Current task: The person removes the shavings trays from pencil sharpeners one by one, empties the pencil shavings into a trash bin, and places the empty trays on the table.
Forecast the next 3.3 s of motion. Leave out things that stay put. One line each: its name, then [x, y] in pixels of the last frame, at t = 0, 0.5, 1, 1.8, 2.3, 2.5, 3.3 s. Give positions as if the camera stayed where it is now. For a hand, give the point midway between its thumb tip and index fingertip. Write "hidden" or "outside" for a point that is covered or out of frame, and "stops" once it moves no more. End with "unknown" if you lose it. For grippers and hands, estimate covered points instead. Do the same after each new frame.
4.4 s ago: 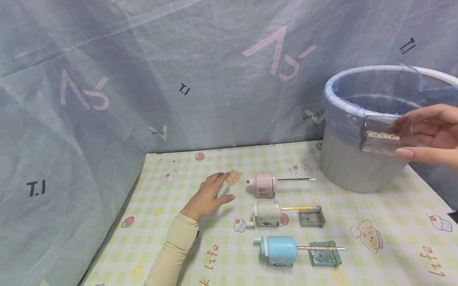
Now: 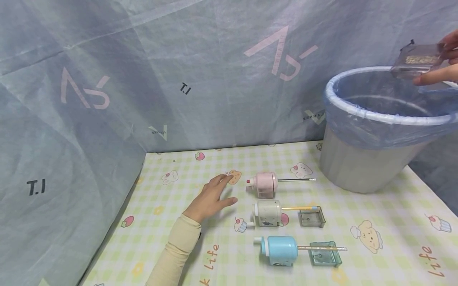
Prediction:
clear pinkish shavings tray: hidden hidden hidden [416, 78] [413, 81] [411, 83] [407, 89]

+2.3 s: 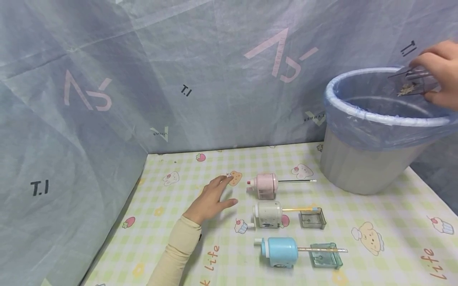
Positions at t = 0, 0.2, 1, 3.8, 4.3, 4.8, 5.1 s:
clear pinkish shavings tray: [413, 82] [411, 84] [407, 90] hidden hidden [386, 104] [371, 128]
right hand: [428, 78] [425, 79] [418, 82] unknown

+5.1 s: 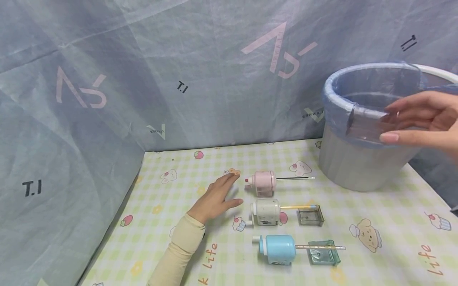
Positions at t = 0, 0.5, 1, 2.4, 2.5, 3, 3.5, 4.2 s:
clear pinkish shavings tray: [371, 125] [342, 160] [335, 181] [325, 194] [324, 194] [319, 191] [310, 189] hidden
right hand: [389, 122] [358, 162] [345, 178] [333, 198] [333, 197] [328, 194] [318, 192] unknown

